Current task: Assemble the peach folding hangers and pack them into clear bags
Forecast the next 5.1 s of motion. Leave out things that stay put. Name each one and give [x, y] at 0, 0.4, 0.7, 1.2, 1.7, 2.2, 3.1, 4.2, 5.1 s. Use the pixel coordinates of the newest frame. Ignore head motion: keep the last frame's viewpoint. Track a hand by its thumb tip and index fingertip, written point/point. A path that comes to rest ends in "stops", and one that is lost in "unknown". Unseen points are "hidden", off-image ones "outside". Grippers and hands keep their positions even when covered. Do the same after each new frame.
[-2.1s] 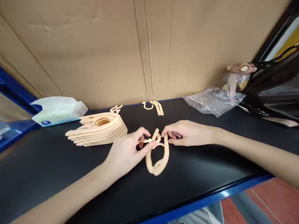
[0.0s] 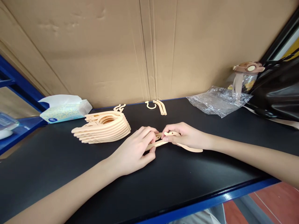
peach folding hanger: [154, 143] [155, 139] [155, 138] [154, 133] [156, 134] [155, 133] [157, 134] [157, 135] [158, 138]
peach hanger end piece: [182, 144] [171, 128] [168, 129] [169, 126] [169, 131] [165, 128] [169, 130] [168, 133] [173, 138]
left hand: [153, 147]/[154, 149] [157, 144]/[152, 147] [157, 144]/[159, 142] [154, 140]/[161, 134] [156, 141]/[161, 136] [154, 140]/[160, 136] [157, 142]/[161, 138] [157, 143]/[159, 141] [156, 139]/[160, 141]
right hand: [163, 140]/[164, 141] [165, 129]/[160, 129] [165, 132]/[161, 135] [167, 128]/[167, 132] [167, 135]/[172, 139] [165, 127]/[170, 135] [163, 136]/[171, 137] [163, 136]/[168, 139] [165, 142]/[172, 139]

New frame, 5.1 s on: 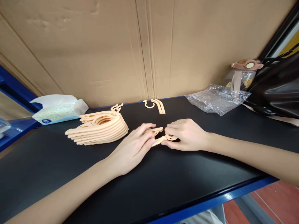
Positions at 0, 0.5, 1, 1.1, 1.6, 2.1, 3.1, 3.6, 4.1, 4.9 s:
peach folding hanger: [156, 138] [148, 143] [148, 143] [148, 144] [146, 146] [147, 143] [151, 148] [165, 155] [166, 155] [174, 151]
peach hanger end piece: [171, 138] [166, 138] [156, 129] [156, 131] [152, 155] [159, 149] [158, 149] [171, 154] [172, 153] [177, 146]
left hand: [154, 139]/[158, 142] [144, 135]/[153, 138] [146, 131]/[154, 132] [146, 131]/[154, 132] [144, 130]/[153, 127] [145, 131]/[155, 129] [138, 132]/[151, 130] [153, 143]/[164, 141] [155, 146]/[166, 143] [162, 159]/[165, 152]
right hand: [163, 143]/[171, 139] [169, 137]/[166, 139] [173, 131]/[165, 138] [170, 138]/[167, 142] [166, 168]/[169, 159] [168, 153]/[164, 152] [166, 133]/[163, 132] [167, 128]/[167, 127] [167, 125]/[165, 123] [165, 131]/[163, 132]

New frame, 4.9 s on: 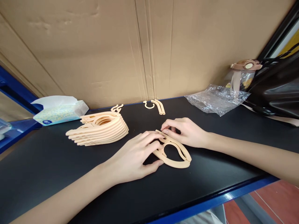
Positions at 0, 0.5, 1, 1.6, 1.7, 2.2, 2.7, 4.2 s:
peach folding hanger: [174, 152] [172, 153] [161, 140] [161, 141] [160, 141] [160, 140] [158, 130] [97, 117]
left hand: [162, 160]/[165, 152] [164, 169]/[167, 141] [161, 154]/[155, 131] [161, 158]/[158, 130] [161, 157]/[158, 131] [160, 154]/[158, 131] [159, 145]/[157, 123] [94, 126]/[98, 107]
right hand: [165, 132]/[163, 133] [165, 130]/[163, 129] [164, 129]/[171, 137] [163, 132]/[168, 138] [164, 132]/[168, 138] [163, 132]/[170, 138] [170, 112]/[171, 129] [166, 120]/[166, 127]

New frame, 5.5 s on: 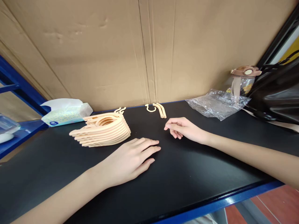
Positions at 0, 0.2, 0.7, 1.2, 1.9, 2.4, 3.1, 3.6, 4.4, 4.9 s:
pair of peach hanger end pieces: [120, 111] [120, 111] [120, 111] [120, 111] [134, 110] [134, 110] [139, 113] [151, 127] [159, 137] [159, 135]
left hand: [154, 160]/[162, 151] [152, 159]/[160, 151] [151, 161]/[160, 155] [151, 160]/[160, 155] [152, 161]/[161, 156] [152, 162]/[160, 157] [152, 162]/[160, 157] [154, 151]/[155, 141] [156, 150]/[157, 149] [149, 145]/[159, 142]
right hand: [167, 125]/[166, 132] [161, 125]/[159, 126] [125, 110]/[111, 110] [128, 113]/[117, 113] [144, 113]/[135, 111] [145, 116]/[137, 115] [146, 121]/[137, 117] [161, 144]/[149, 130] [163, 133]/[156, 126] [163, 133]/[160, 131]

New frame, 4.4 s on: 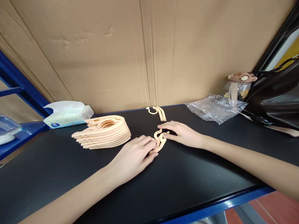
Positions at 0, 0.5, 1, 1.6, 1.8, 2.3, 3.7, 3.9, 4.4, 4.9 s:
pair of peach hanger end pieces: [159, 139] [160, 138] [157, 139] [148, 136] [150, 135] [155, 132] stops
peach hanger hook: [152, 111] [152, 111] [152, 111] [154, 121] [167, 132] [171, 159] [166, 167] [166, 167] [166, 167] [170, 161]
curved peach hanger arm: [159, 113] [159, 113] [159, 113] [159, 115] [172, 125] [181, 151] [178, 159] [178, 159] [178, 159] [178, 150]
curved peach hanger arm: [162, 112] [162, 112] [162, 112] [160, 114] [174, 123] [182, 147] [179, 153] [179, 153] [179, 153] [179, 147]
left hand: [157, 152]/[158, 151] [150, 147]/[159, 144] [150, 148]/[152, 149] [135, 148]/[143, 147] [134, 149]/[146, 145] [151, 146]/[153, 136] [150, 148]/[154, 137] [152, 150]/[154, 136] [150, 147]/[154, 135] [162, 161]/[163, 159]
right hand: [163, 136]/[157, 129] [163, 136]/[161, 133] [163, 125]/[161, 121] [161, 122]/[159, 123] [174, 130]/[176, 136] [182, 159]/[180, 162] [170, 143]/[160, 135] [171, 144]/[161, 136] [173, 147]/[165, 141] [173, 150]/[165, 148]

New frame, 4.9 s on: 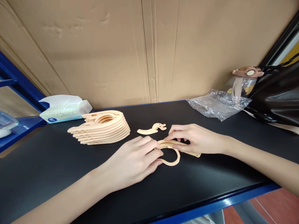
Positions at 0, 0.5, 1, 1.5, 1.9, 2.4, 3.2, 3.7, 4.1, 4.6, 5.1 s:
peach hanger hook: [170, 159] [171, 158] [167, 151] [160, 134] [155, 129] [158, 130] [158, 132] [163, 131] [167, 123] stops
curved peach hanger arm: [178, 147] [171, 143] [169, 142] [173, 143] [178, 143] [178, 143] [178, 143] [178, 143] [178, 143] [176, 145] [178, 150]
curved peach hanger arm: [179, 144] [173, 139] [171, 138] [173, 138] [175, 139] [177, 139] stops
left hand: [161, 159]/[162, 157] [158, 161]/[162, 159] [154, 155]/[157, 160] [150, 144]/[154, 145] [152, 145]/[159, 134] [157, 150]/[159, 147] [158, 152]/[163, 149] [156, 148]/[160, 141] [156, 151]/[158, 147] [155, 148]/[157, 147] [157, 151]/[160, 145]
right hand: [173, 147]/[165, 145] [174, 143]/[165, 141] [174, 141]/[164, 136] [173, 166]/[153, 144] [174, 163]/[155, 137] [176, 138]/[161, 128] [175, 141]/[160, 133] [173, 135]/[162, 130] [173, 127]/[169, 127] [172, 131]/[171, 128] [172, 131]/[168, 125]

